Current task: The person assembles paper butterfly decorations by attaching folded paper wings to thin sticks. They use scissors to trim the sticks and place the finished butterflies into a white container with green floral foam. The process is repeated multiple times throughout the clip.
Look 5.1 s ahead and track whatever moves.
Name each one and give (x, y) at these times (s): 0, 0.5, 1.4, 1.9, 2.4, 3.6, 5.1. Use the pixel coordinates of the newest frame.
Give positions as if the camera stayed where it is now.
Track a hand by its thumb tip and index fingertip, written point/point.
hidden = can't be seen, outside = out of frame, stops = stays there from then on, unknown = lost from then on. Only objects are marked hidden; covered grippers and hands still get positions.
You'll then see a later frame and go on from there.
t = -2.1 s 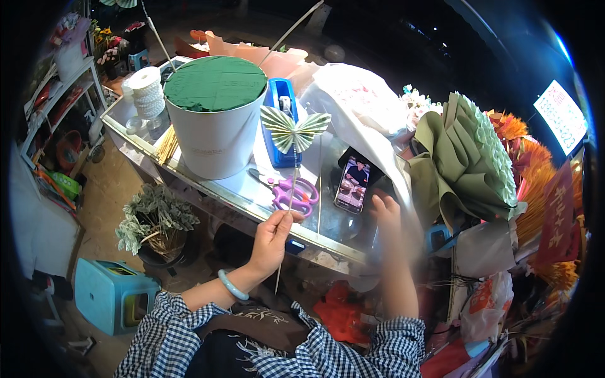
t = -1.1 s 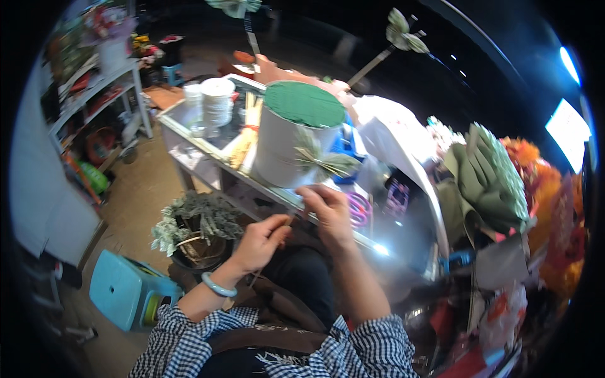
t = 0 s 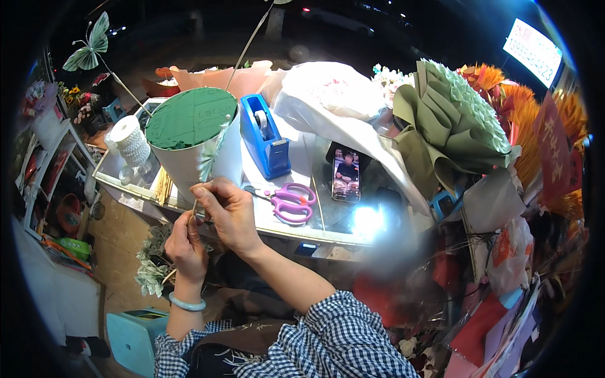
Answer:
folded paper butterfly on a stick: (208, 161) (260, 156) (258, 161) (257, 157) (259, 154) (105, 48) (34, 185)
left hand: (193, 218)/(192, 212) (234, 214)/(233, 210) (243, 219)/(250, 222) (242, 220)/(250, 225) (263, 248)/(266, 246) (113, 55)/(123, 56) (73, 190)/(78, 183)
right hand: (199, 190)/(194, 191) (241, 188)/(237, 182) (254, 192)/(247, 195) (254, 188)/(248, 192) (256, 184)/(250, 188) (262, 201)/(255, 203) (291, 214)/(287, 192)

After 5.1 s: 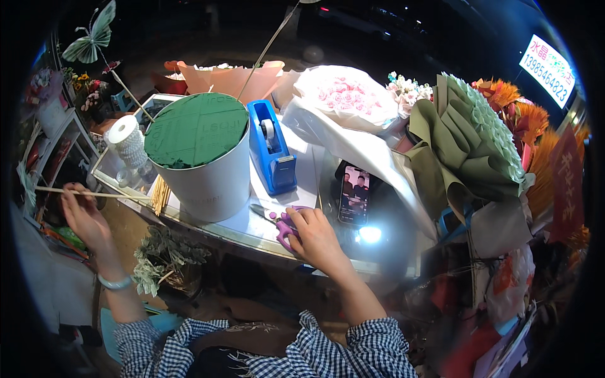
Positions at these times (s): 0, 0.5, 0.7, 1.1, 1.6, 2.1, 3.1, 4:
folded paper butterfly on a stick: (28, 188) (72, 240) (76, 247) (107, 247) (133, 257) (142, 253) (95, 44) (83, 50)
folded paper butterfly on a stick: (93, 39) (93, 39) (93, 39) (93, 39) (93, 39) (93, 39) (93, 39) outside
purple-handled scissors: (283, 224) (283, 296) (285, 303) (293, 300) (302, 310) (304, 324) (304, 303) (295, 310)
left hand: (67, 194)/(73, 187) (157, 253)/(164, 248) (162, 257)/(169, 254) (208, 267)/(211, 264) (228, 283)/(230, 280) (217, 284)/(220, 283) (143, 53)/(153, 54) (164, 76)/(173, 81)
right hand: (293, 234)/(291, 211) (274, 309)/(265, 286) (280, 314)/(267, 294) (281, 303)/(275, 299) (294, 310)/(284, 308) (295, 333)/(291, 328) (295, 308)/(288, 307) (286, 316)/(283, 313)

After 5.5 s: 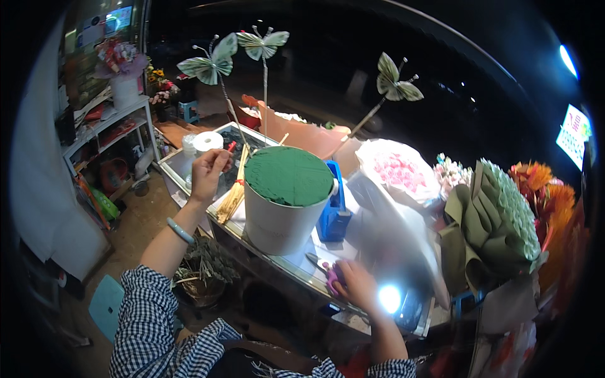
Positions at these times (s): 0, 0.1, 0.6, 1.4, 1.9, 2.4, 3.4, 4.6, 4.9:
left hand: (226, 155)/(231, 157) (230, 163)/(231, 159) (225, 202)/(217, 182) (198, 287)/(197, 288) (196, 274)/(195, 271) (201, 272)/(203, 269) (185, 263)/(187, 261) (227, 267)/(227, 263) (228, 263)/(228, 260)
right hand: (336, 281)/(339, 264) (333, 277)/(338, 261) (314, 269)/(317, 252) (299, 263)/(301, 241) (286, 265)/(293, 242) (284, 267)/(292, 245) (286, 265)/(293, 245) (225, 294)/(223, 292) (225, 295)/(216, 290)

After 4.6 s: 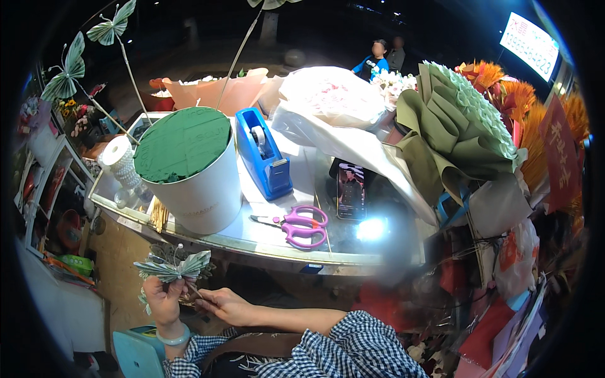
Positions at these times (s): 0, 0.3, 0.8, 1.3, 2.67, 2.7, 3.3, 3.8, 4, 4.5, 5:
folded paper butterfly on a stick: (176, 270) (176, 264) (188, 237) (203, 238) (208, 240) (207, 239) (196, 244) (155, 230) (155, 233) (142, 248) (142, 244)
left hand: (181, 279)/(181, 274) (180, 274)/(179, 271) (186, 257)/(190, 251) (204, 257)/(204, 245) (208, 258)/(205, 249) (207, 258)/(204, 249) (203, 258)/(202, 251) (174, 255)/(175, 250) (176, 262)/(180, 253) (166, 273)/(177, 266) (188, 284)/(198, 277)
right hand: (199, 303)/(197, 302) (200, 305)/(191, 303) (213, 298)/(204, 290) (220, 240)/(219, 236) (223, 248)/(223, 250) (222, 248)/(222, 251) (217, 252)/(213, 241) (219, 287)/(210, 280) (220, 287)/(211, 282) (219, 293)/(208, 288) (222, 295)/(212, 290)

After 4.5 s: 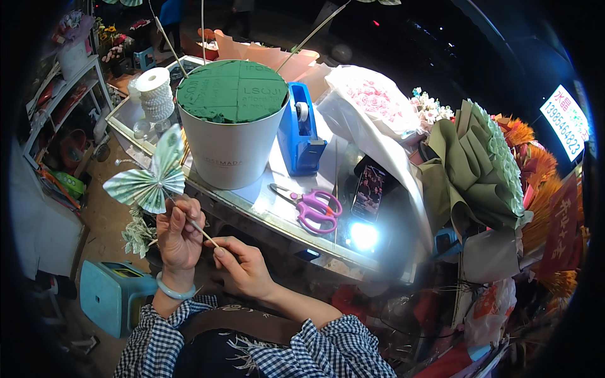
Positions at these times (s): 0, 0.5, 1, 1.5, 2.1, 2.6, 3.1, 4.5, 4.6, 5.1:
folded paper butterfly on a stick: (154, 180) (156, 177) (155, 176) (158, 173) (141, 170) (145, 167) (133, 176) (122, 192) (118, 193) (127, 188)
left hand: (174, 214)/(187, 209) (193, 231)/(204, 228) (199, 233)/(204, 227) (203, 223)/(200, 221) (180, 213)/(190, 222) (182, 214)/(194, 213) (171, 226)/(177, 221) (149, 220)/(157, 214) stops
right hand: (218, 251)/(208, 242) (221, 254)/(211, 245) (222, 252)/(211, 244) (224, 245)/(219, 232) (216, 250)/(210, 237) (218, 250)/(211, 239) (215, 258)/(204, 253) (214, 263)/(200, 259) stops

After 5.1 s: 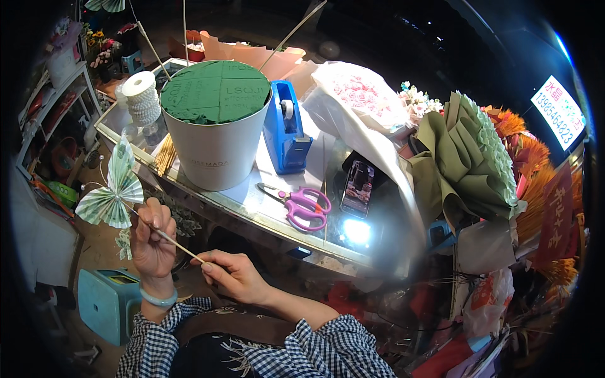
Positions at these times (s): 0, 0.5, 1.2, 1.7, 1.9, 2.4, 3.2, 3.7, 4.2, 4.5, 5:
folded paper butterfly on a stick: (115, 194) (126, 182) (130, 180) (140, 178) (137, 179) (135, 180) (145, 120) (243, 60) (153, 37) (104, 42) (123, 61)
purple-handled scissors: (300, 204) (300, 204) (300, 204) (300, 204) (300, 204) (300, 204) (300, 204) (300, 204) (290, 207) (292, 217) (278, 284)
left hand: (139, 223)/(147, 221) (145, 211)/(156, 210) (153, 209)/(162, 202) (152, 208)/(165, 205) (153, 209)/(164, 204) (153, 208)/(158, 197) (185, 197)/(196, 194) (241, 209)/(244, 210) (226, 191)/(229, 180) (207, 176)/(213, 170) (233, 206)/(239, 199)

